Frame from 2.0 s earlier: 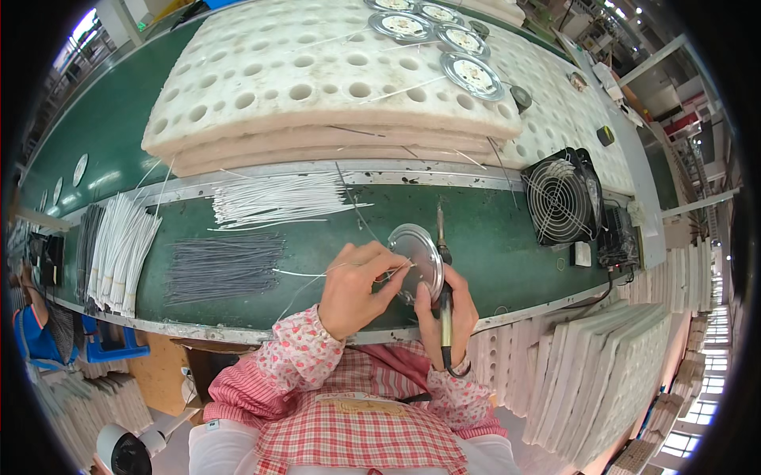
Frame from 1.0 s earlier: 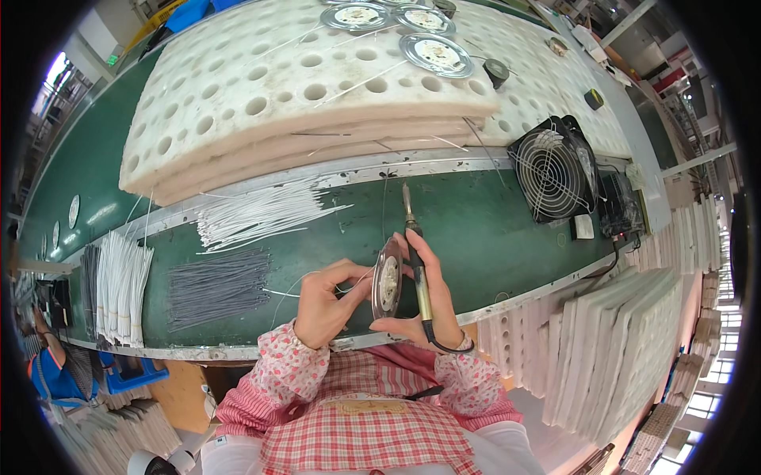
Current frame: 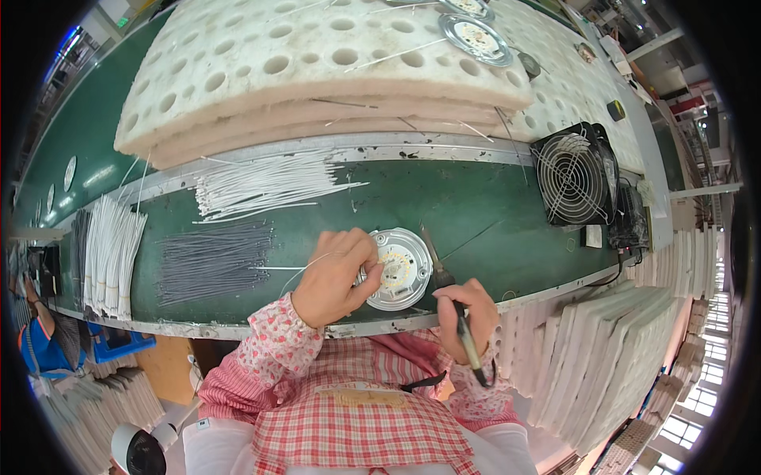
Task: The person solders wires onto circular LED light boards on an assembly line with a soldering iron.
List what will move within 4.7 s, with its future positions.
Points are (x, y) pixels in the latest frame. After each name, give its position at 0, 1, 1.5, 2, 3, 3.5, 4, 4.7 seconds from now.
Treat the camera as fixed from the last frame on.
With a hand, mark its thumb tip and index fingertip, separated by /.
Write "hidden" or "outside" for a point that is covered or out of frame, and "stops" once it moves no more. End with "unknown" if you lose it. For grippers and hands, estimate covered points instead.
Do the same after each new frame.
soldering iron: (449, 294) (443, 315) (450, 285) (438, 263) (470, 264) (474, 253) (464, 269) (454, 271)
round silver LED board: (395, 270) (395, 270) (395, 270) (396, 268) (398, 27) stops
round silver LED board: (69, 173) (69, 173) (69, 173) (69, 173) (69, 173) (69, 173) (84, 169) (58, 162)
thin silver solder wire: (312, 262) (315, 282) (313, 293) (311, 235) hidden hidden hidden hidden
left hand: (377, 270)/(367, 267) (361, 284)/(380, 262) (353, 287)/(387, 261) (395, 258)/(387, 228) (214, 22)/(218, 7) (88, 176)/(88, 179) (106, 148)/(96, 159) (63, 158)/(65, 154)
right hand: (430, 306)/(441, 284) (436, 312)/(430, 302) (422, 296)/(438, 265) (377, 310)/(439, 247) (434, 270)/(482, 236) (442, 268)/(480, 241) (439, 281)/(467, 252) (430, 283)/(457, 253)

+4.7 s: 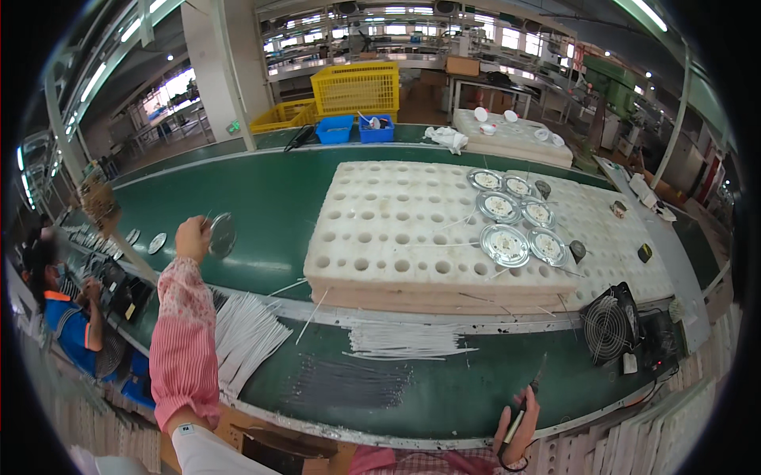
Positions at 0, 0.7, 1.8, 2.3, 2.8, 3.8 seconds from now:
soldering iron: (526, 401) (511, 401) (522, 403) (518, 394) (510, 398) (496, 392)
round silver LED board: (220, 235) (512, 391) (507, 396) (492, 396) (498, 399) (474, 406)
thin silver solder wire: hidden (439, 411) (351, 366) (428, 395) (428, 402) (414, 390)
gray wire: hidden hidden (382, 370) (414, 396) (415, 400) hidden
left hand: (206, 229)/(208, 226) (467, 416)/(463, 412) (397, 374)/(402, 365) (481, 405)/(484, 399) (479, 410)/(485, 402) (472, 406)/(462, 400)
right hand: (508, 412)/(529, 389) (493, 411)/(505, 396) (498, 420)/(511, 398) (503, 399)/(513, 384) (479, 414)/(504, 388) (457, 434)/(492, 380)

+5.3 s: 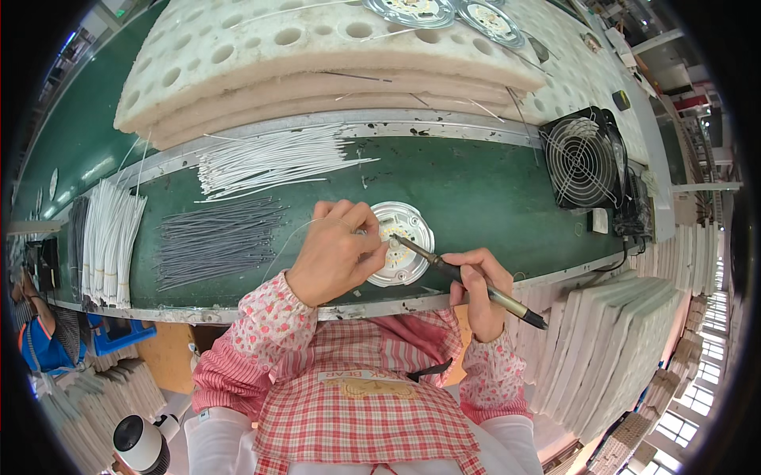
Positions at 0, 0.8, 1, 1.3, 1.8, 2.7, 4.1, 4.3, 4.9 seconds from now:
soldering iron: (464, 275) (467, 286) (434, 242) (439, 265) (477, 259) (459, 264) (463, 299) (459, 301) (470, 288)
round silver LED board: (396, 243) (396, 243) (393, 242) (406, 269) (437, 235) (418, 249) (409, 247) stops
thin silver solder wire: (301, 227) (318, 264) (313, 268) hidden hidden (328, 229) (324, 232) (324, 234) (335, 234)
gray wire: (363, 185) (363, 185) (363, 176) hidden hidden (400, 166) (486, 223) stops
white wire: hidden hidden hidden hidden (332, 169) (294, 262) (293, 255) stops
left hand: (381, 252)/(372, 252) (358, 266)/(387, 235) (359, 268)/(388, 237) (366, 193)/(371, 180) (366, 163)/(359, 157) (395, 253)/(401, 239) (390, 261)/(382, 261) (391, 262)/(383, 262) (399, 257)/(390, 256)
right hand: (467, 266)/(448, 260) (461, 282)/(453, 267) (385, 282)/(424, 225) (389, 307)/(434, 250) (454, 264)/(466, 248) (404, 293)/(442, 246) (447, 292)/(449, 278) (453, 295)/(449, 282) (471, 283)/(459, 274)

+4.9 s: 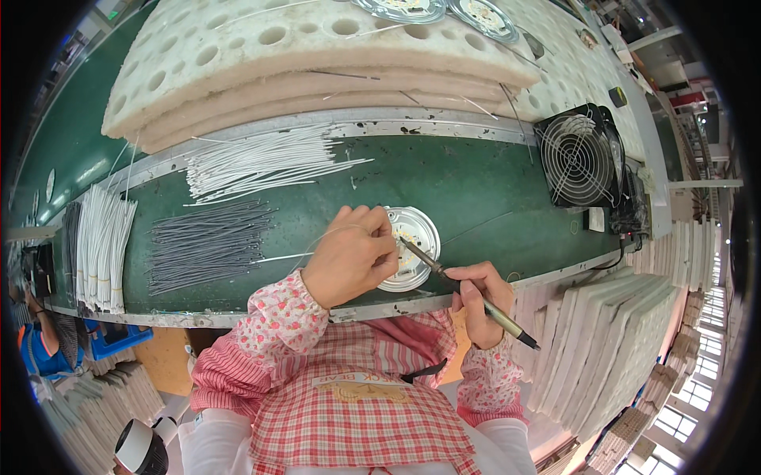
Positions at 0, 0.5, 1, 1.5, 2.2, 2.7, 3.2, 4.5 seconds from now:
soldering iron: (464, 289) (463, 293) (436, 244) (470, 234) (458, 243) hidden hidden (463, 261)
round silver LED board: (402, 248) (402, 248) (399, 249) (374, 77) outside outside stops
round silver LED board: (50, 185) (50, 185) (50, 185) (50, 185) (50, 185) (50, 185) (50, 185) (93, 153)
thin silver solder wire: (326, 235) (323, 267) hidden hidden hidden hidden hidden hidden
left hand: (391, 258)/(382, 257) (361, 265)/(396, 238) (370, 258)/(397, 226) (367, 60)/(354, 32) outside (113, 42)/(115, 23) (65, 165)/(69, 171) (104, 146)/(89, 155)
right hand: (465, 283)/(453, 275) (468, 283)/(456, 274) (380, 288)/(440, 225) (399, 269)/(477, 222) (411, 263)/(460, 224) unknown

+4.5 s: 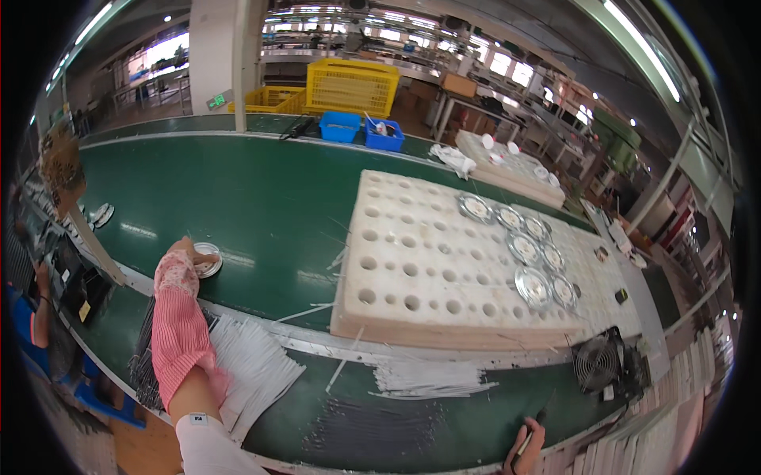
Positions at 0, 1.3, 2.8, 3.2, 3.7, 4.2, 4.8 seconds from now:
soldering iron: (530, 433) (518, 438) (537, 423) (537, 422) (537, 427) (521, 412) (516, 414)
round silver LED board: (202, 260) (525, 426) (520, 422) (520, 422) (521, 425) (508, 426) (505, 428)
thin silver solder wire: hidden (466, 463) (454, 429) (453, 435) (456, 438) (438, 421) (437, 420)
gray wire: hidden hidden (447, 433) (444, 435) (448, 436) (467, 430) hidden
left hand: (214, 262)/(189, 253) (493, 462)/(490, 459) (506, 429)/(509, 423) (499, 431)/(504, 422) (503, 432)/(510, 424) (478, 431)/(483, 424) (474, 431)/(474, 426)
right hand: (524, 429)/(530, 419) (506, 458)/(514, 447) (524, 427)/(530, 417) (522, 428)/(530, 418) (520, 432)/(533, 421) (489, 454)/(519, 402) (488, 457)/(516, 404)

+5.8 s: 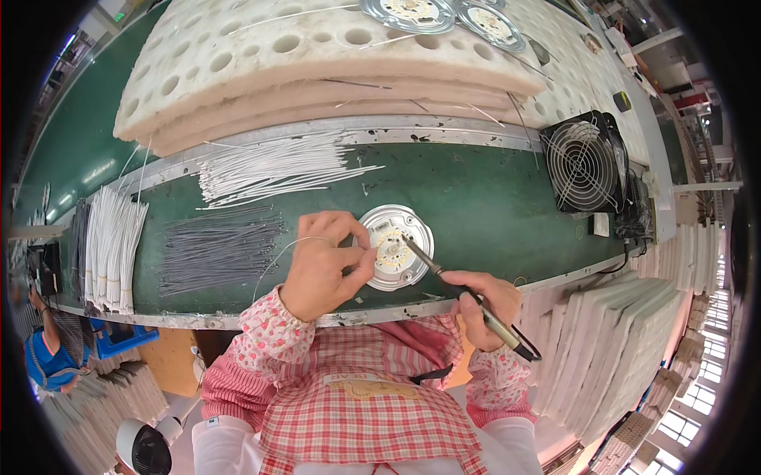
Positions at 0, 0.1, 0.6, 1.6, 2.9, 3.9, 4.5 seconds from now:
soldering iron: (466, 293) (464, 298) (455, 299) (430, 245) (472, 268) (461, 262) (444, 230)
round silver LED board: (394, 247) (394, 247) (394, 247) (392, 248) (442, 250) (434, 247) (411, 254)
thin silver solder wire: (295, 242) (298, 244) (302, 244) (308, 275) (308, 152) (331, 248) (314, 237)
white wire: hidden hidden hidden hidden (363, 159) (310, 238) (298, 240)
left hand: (366, 258)/(361, 264) (373, 261)/(366, 267) (378, 263)/(367, 270) (362, 270)/(389, 240) (352, 164)/(352, 159) (413, 254)/(420, 244) (388, 250)/(390, 240)
right hand: (462, 294)/(452, 273) (456, 299)/(447, 277) (449, 299)/(439, 279) (389, 287)/(424, 229) (452, 277)/(462, 260) (435, 269)/(454, 246) (382, 300)/(437, 208)

